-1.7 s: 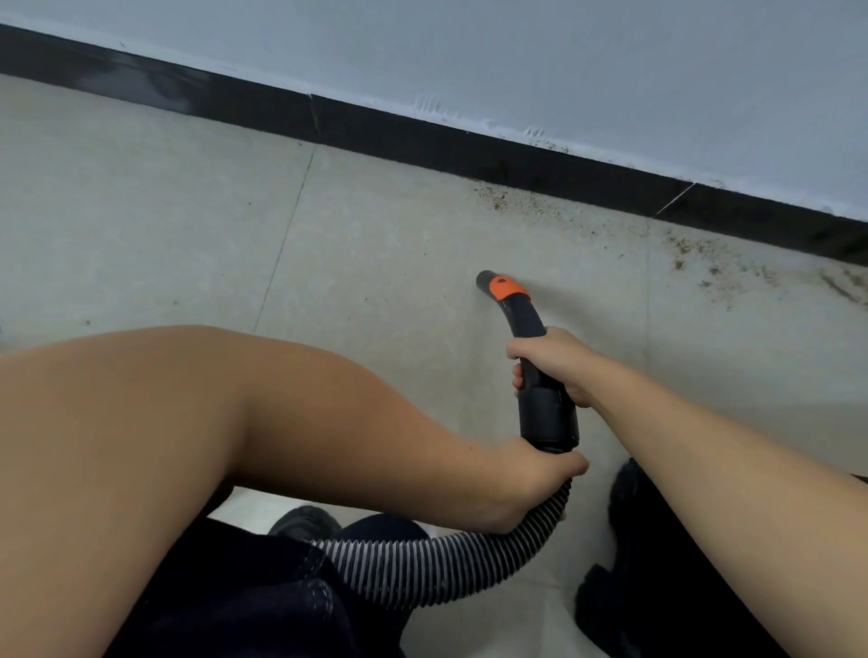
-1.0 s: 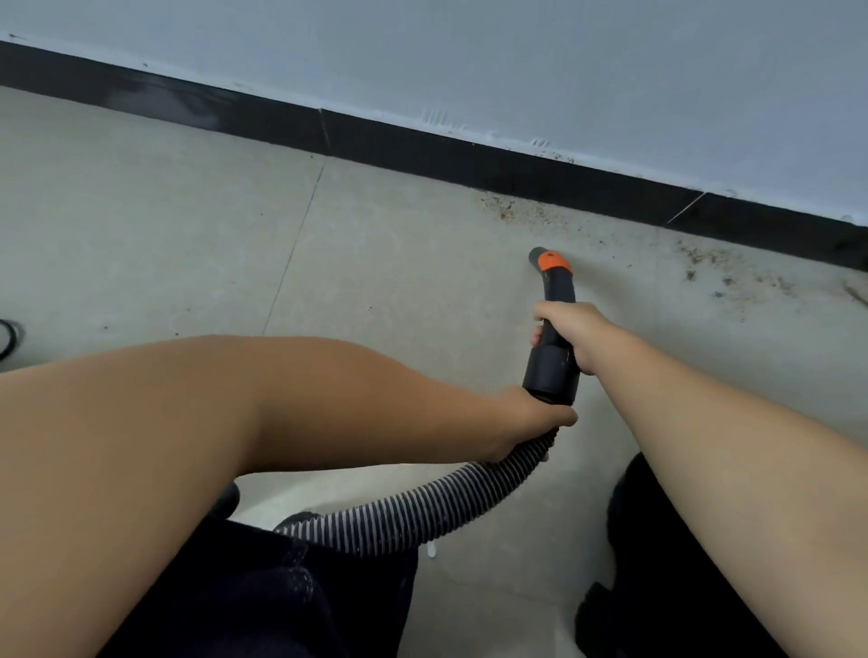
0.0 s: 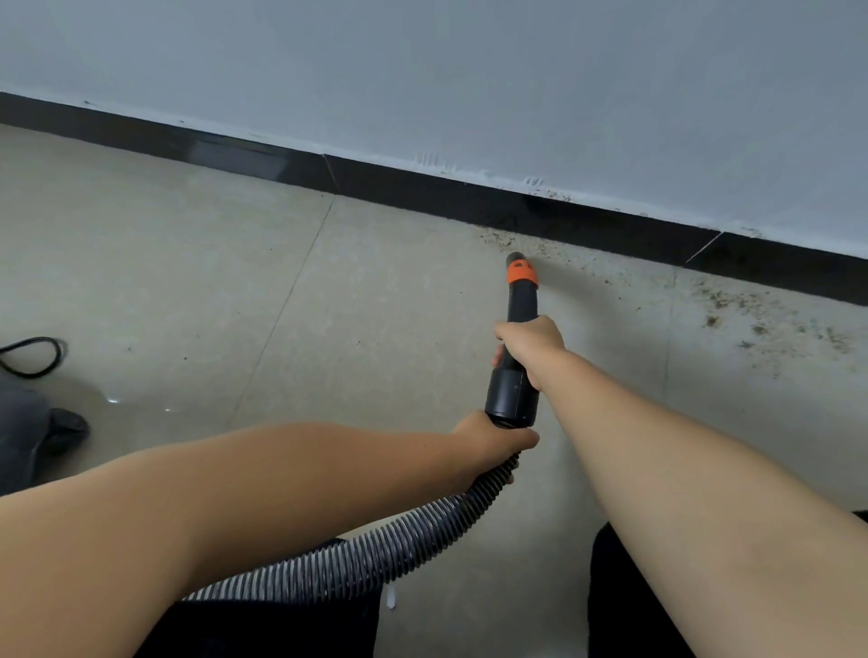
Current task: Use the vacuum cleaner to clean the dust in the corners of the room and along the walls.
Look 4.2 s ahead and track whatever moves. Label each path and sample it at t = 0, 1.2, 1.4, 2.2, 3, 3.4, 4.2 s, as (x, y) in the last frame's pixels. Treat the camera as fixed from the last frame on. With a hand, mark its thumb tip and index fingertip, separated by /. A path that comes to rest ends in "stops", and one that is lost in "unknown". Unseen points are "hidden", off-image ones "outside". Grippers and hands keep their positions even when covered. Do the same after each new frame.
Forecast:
black and orange vacuum nozzle with ribbed hose: (514, 369) (522, 353) (551, 353) (506, 335) (495, 330) (501, 329) (553, 368)
left hand: (536, 439)/(519, 433) (539, 418)/(527, 415) (558, 417)/(545, 411) (524, 396)/(511, 394) (518, 388)/(504, 389) (525, 388)/(512, 390) (566, 435)/(555, 433)
right hand: (501, 336)/(509, 331) (508, 320)/(517, 314) (539, 319)/(548, 316) (490, 303)/(499, 298) (475, 301)/(485, 293) (482, 303)/(492, 297) (543, 333)/(552, 327)

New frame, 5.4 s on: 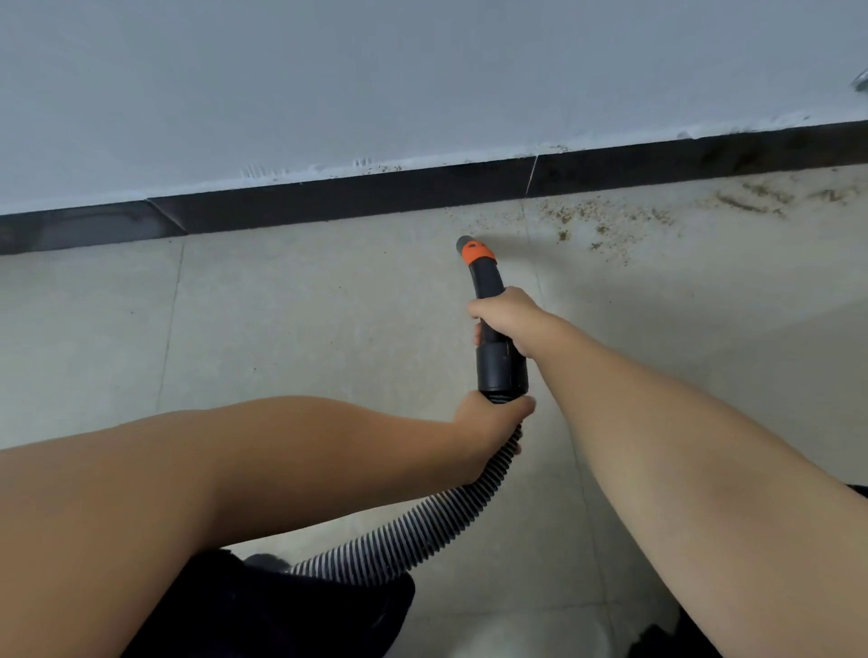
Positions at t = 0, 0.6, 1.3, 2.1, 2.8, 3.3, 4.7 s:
black and orange vacuum nozzle with ribbed hose: (499, 346) (546, 345) (559, 333) (551, 315) (563, 295) (487, 308) (678, 411)
left hand: (529, 406)/(520, 408) (595, 396)/(578, 400) (605, 382)/(589, 385) (598, 362)/(582, 365) (599, 345)/(586, 348) (532, 349)/(521, 354) (718, 483)/(699, 477)
right hand: (474, 318)/(480, 311) (517, 318)/(519, 309) (529, 306)/(530, 296) (522, 289)/(524, 281) (536, 271)/(540, 265) (458, 284)/(460, 272) (641, 370)/(649, 365)

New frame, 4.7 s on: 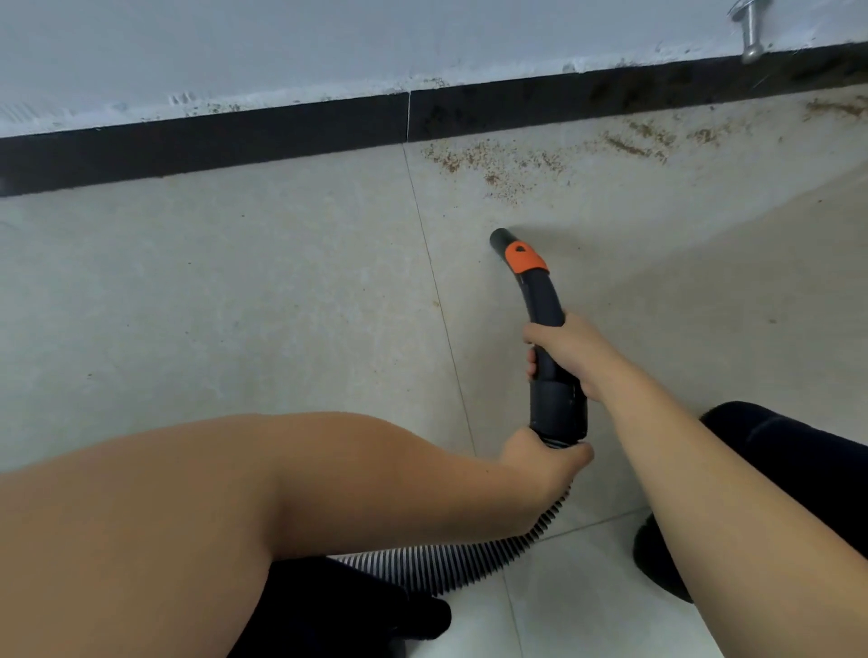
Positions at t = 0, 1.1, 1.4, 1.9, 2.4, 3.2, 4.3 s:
black and orange vacuum nozzle with ribbed hose: (555, 380) (566, 345) (539, 322) (613, 291) (575, 290) (562, 280) (550, 257)
left hand: (587, 447)/(571, 443) (590, 410)/(573, 404) (575, 385)/(566, 387) (649, 354)/(633, 352) (622, 340)/(597, 341) (611, 324)/(593, 330) (592, 305)/(571, 307)
right hand: (523, 340)/(530, 333) (538, 307)/(546, 301) (509, 291)/(514, 282) (582, 266)/(583, 258) (548, 258)/(546, 251) (529, 252)/(528, 243) (521, 229)/(523, 221)

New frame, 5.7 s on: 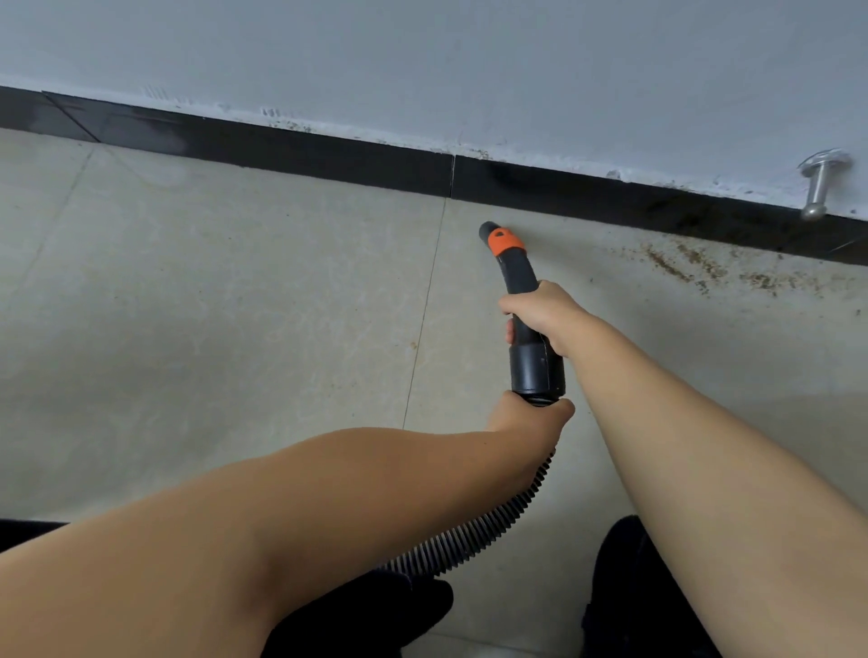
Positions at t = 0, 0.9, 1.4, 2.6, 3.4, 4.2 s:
black and orange vacuum nozzle with ribbed hose: (533, 345) (657, 417) (647, 396) (700, 395) (669, 381) (698, 355)
left hand: (567, 406)/(552, 407) (677, 496)/(660, 488) (665, 466)/(645, 465) (736, 465)/(704, 453) (697, 443)/(669, 429) (720, 416)/(698, 403)
right hand: (506, 314)/(512, 304) (627, 376)/(638, 370) (617, 355)/(626, 349) (682, 356)/(684, 347) (650, 340)/(659, 333) (682, 317)/(685, 311)

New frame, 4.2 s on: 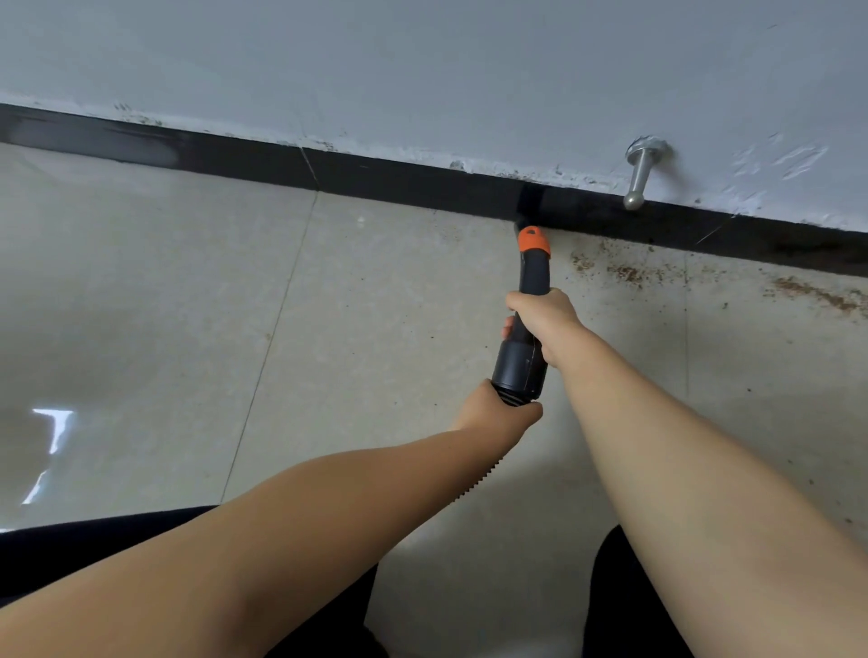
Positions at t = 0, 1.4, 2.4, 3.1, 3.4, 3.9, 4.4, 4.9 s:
black and orange vacuum nozzle with ribbed hose: (522, 346) (507, 354) (608, 469) (644, 469) (621, 452) (616, 429) (640, 445) (627, 403)
left hand: (533, 407)/(519, 394) (537, 414)/(520, 409) (610, 551)/(595, 536) (644, 553)/(630, 529) (626, 535)/(615, 519) (631, 502)/(617, 490) (649, 526)/(633, 508) (631, 474)/(617, 458)
right hand: (511, 307)/(518, 302) (479, 323)/(483, 312) (595, 420)/(607, 415) (628, 420)/(639, 419) (600, 405)/(612, 400) (599, 381)/(609, 377) (621, 398)/(632, 394) (610, 362)/(618, 360)

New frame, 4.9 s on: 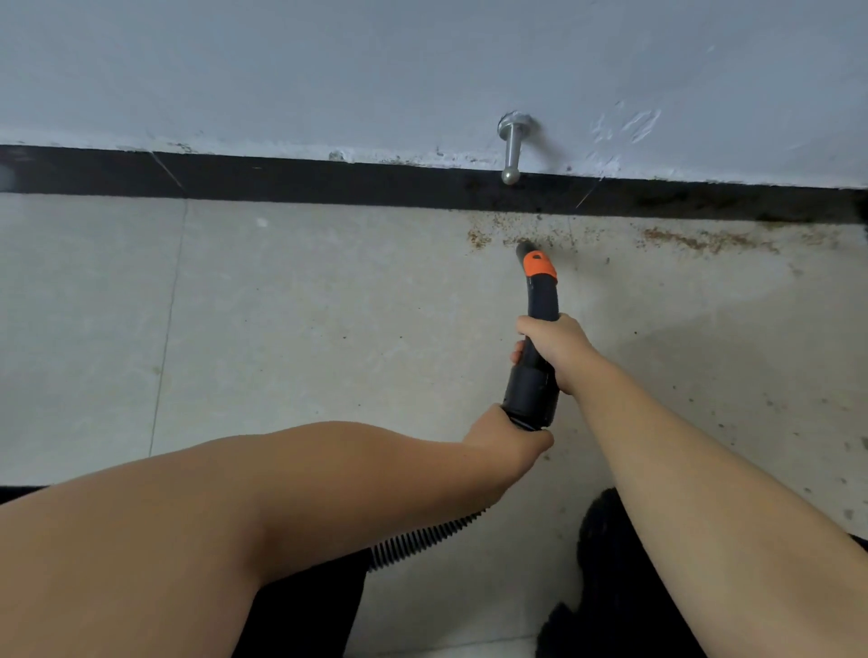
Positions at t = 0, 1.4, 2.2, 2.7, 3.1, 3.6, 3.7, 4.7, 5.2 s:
black and orange vacuum nozzle with ribbed hose: (534, 368) (518, 361) (567, 330) (542, 324) (539, 324) (473, 335) (463, 335) (537, 358) (590, 384)
left hand: (546, 432)/(533, 420) (539, 425)/(526, 416) (588, 394)/(572, 384) (558, 388)/(543, 376) (554, 385)/(535, 373) (494, 395)/(481, 387) (486, 393)/(473, 386) (547, 424)/(534, 413) (593, 455)/(578, 445)
right hand: (516, 332)/(523, 328) (495, 326)/(501, 319) (540, 299)/(545, 296) (522, 294)/(529, 289) (526, 291)/(531, 288) (452, 299)/(459, 291) (440, 299)/(447, 289) (521, 322)/(529, 317) (577, 348)/(586, 346)

